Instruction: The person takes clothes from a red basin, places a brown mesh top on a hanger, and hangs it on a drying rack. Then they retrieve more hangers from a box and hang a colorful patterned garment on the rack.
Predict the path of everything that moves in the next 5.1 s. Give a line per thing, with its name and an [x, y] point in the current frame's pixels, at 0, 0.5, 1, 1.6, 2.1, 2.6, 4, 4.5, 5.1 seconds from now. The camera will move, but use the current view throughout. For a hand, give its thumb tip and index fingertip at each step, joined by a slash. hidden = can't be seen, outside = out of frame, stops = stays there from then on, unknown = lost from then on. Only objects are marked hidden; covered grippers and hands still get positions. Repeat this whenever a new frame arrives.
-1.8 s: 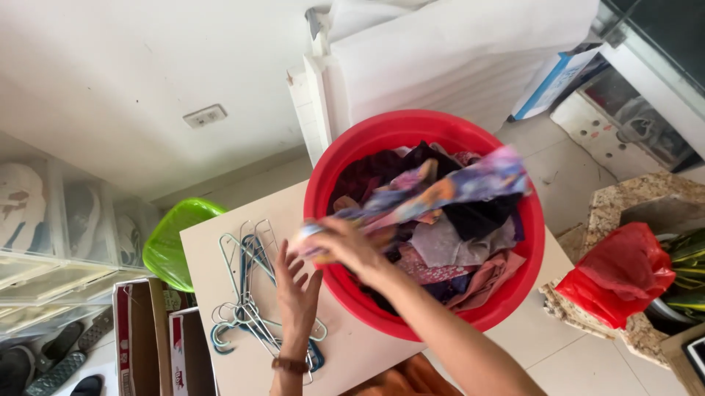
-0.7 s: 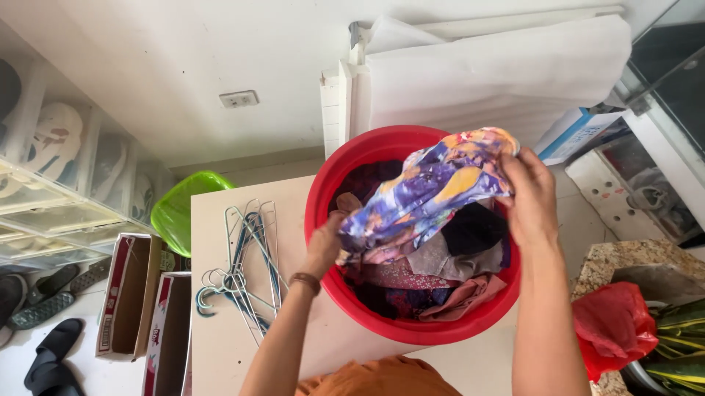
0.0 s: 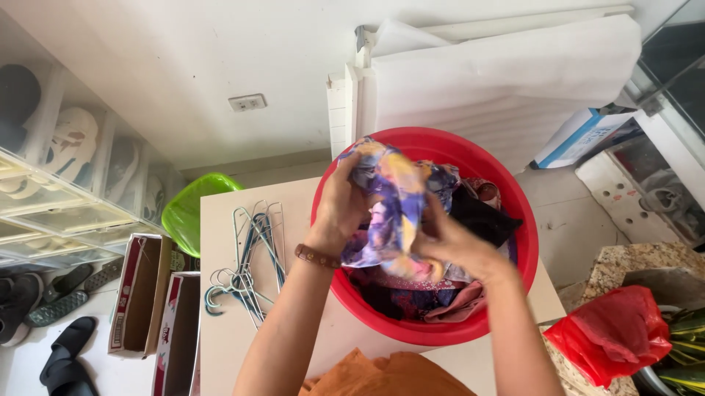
colorful patterned shorts: [391, 209] [408, 209] [415, 209] [436, 212] [388, 240] [369, 271] [356, 264] [351, 263] [343, 247]
silver metal hanger: [277, 276] [277, 276] [277, 276] [277, 276] [277, 276] [277, 276] [258, 288] [240, 216] [339, 202]
left hand: [357, 153]/[370, 157] [389, 171]/[399, 189] [423, 233]/[405, 218] [347, 203]/[346, 185] [329, 312]/[328, 313] [291, 365]/[287, 347] [280, 343]/[294, 349] [278, 330]/[283, 326] [266, 310]/[255, 290]
right hand: [402, 237]/[406, 188] [456, 193]/[456, 195] [458, 185]/[474, 171] [543, 172]/[552, 162] [439, 167]/[438, 152] [287, 248]/[281, 245] [254, 285]/[261, 278] [240, 216]/[246, 221] [312, 217]/[323, 207]

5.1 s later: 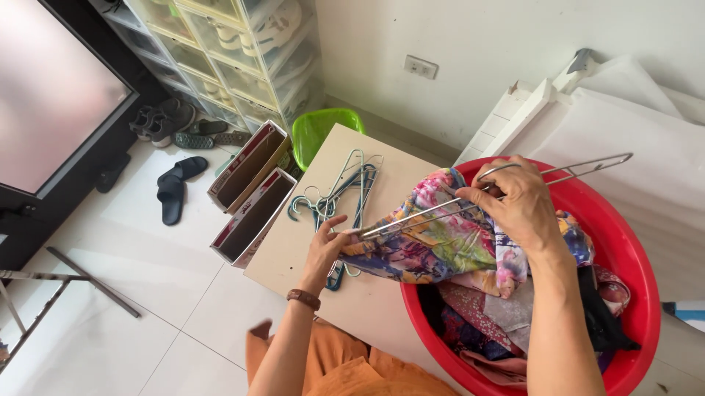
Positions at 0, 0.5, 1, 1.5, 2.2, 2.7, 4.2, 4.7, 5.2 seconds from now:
colorful patterned shorts: [446, 236] [460, 232] [428, 244] [435, 253] [398, 221] [359, 214] outside outside outside
silver metal hanger: [490, 196] [480, 165] [409, 174] [388, 167] [364, 165] [292, 162] outside outside outside
left hand: [349, 239]/[346, 216] [371, 222]/[369, 195] [385, 194]/[393, 179] [360, 180]/[366, 165] [321, 167]/[329, 164] [253, 175]/[264, 166] outside outside outside
right hand: [459, 192]/[476, 190] [431, 179]/[445, 172] [435, 174]/[442, 175] [342, 250]/[349, 231] [500, 207]/[508, 193] [483, 184]/[514, 132] outside outside outside

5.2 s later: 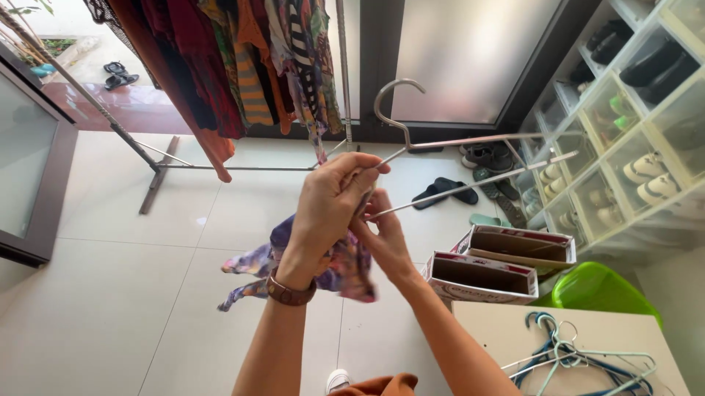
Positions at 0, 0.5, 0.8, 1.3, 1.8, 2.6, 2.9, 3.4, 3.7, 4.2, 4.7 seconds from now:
colorful patterned shorts: [336, 266] [360, 250] [384, 244] [414, 256] [430, 257] [442, 251] [483, 258] [508, 282] [477, 286] [454, 270] [459, 274]
silver metal hanger: [413, 167] [374, 178] [368, 201] [404, 212] [446, 215] [518, 175] [459, 184] [514, 184] [515, 237] [480, 232] [480, 234]
left hand: [378, 174]/[388, 168] [345, 178]/[354, 173] [338, 186]/[349, 186] [373, 204]/[382, 201] [332, 185]/[345, 178] [331, 203]/[341, 181] [446, 259]/[448, 240] [441, 297]/[445, 288] [377, 255]/[381, 239] [337, 233]/[337, 223] [386, 218]/[381, 209]
right hand: [343, 222]/[355, 193] [428, 236]/[432, 220] [499, 240]/[500, 229] [468, 220]/[470, 198] [503, 224]/[495, 223] [557, 206]/[556, 200] [512, 204]/[509, 198] [554, 220]/[550, 216] [570, 252]/[569, 243] [535, 244]/[534, 236] [525, 244]/[523, 238]

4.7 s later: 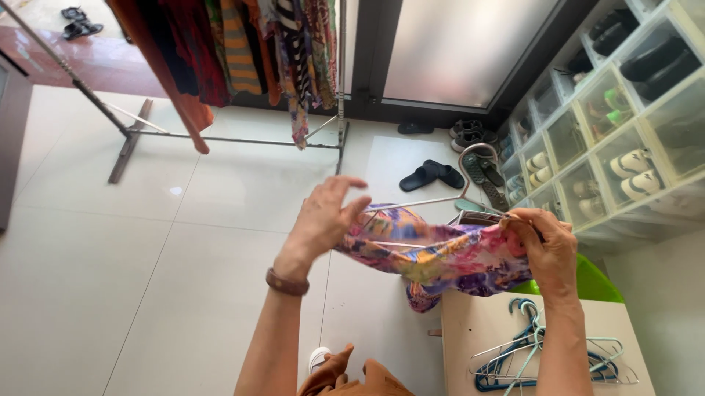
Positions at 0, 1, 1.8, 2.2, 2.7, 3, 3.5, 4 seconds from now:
colorful patterned shorts: [441, 253] [396, 191] [364, 228] [367, 227] [385, 233] [384, 236] [288, 260] [77, 256]
silver metal hanger: [463, 213] [402, 188] [392, 200] [417, 196] [411, 217] [420, 200] [253, 210] outside
left hand: [369, 195]/[364, 186] [321, 194]/[323, 197] [308, 196]/[308, 197] [287, 197]/[293, 169] [316, 199]/[311, 175] [326, 227]/[320, 205] [159, 264]/[168, 270] outside
right hand: [506, 224]/[504, 217] [515, 231]/[521, 211] [477, 208]/[472, 189] [461, 213]/[456, 212] [469, 221]/[465, 216] [472, 208]/[468, 199] [384, 201]/[385, 175] [125, 207]/[121, 204]

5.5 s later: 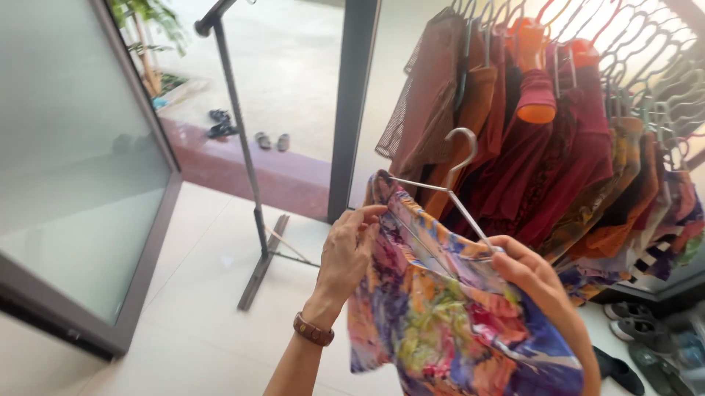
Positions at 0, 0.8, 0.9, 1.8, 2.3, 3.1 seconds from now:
colorful patterned shorts: [446, 314] [399, 115] [400, 100] [389, 36] [382, 47] [414, 86]
silver metal hanger: [446, 207] [409, 16] [414, 2] outside outside outside
left hand: [377, 230]/[387, 210] [380, 60]/[381, 46] [384, 49]/[386, 37] [391, 36]/[398, 28] [377, 90]/[385, 80] [385, 126]/[392, 106]
right hand: [497, 257]/[475, 252] [430, 38]/[421, 40] [433, 23]/[425, 27] outside [388, 21]/[412, 27] [411, 154]/[415, 150]

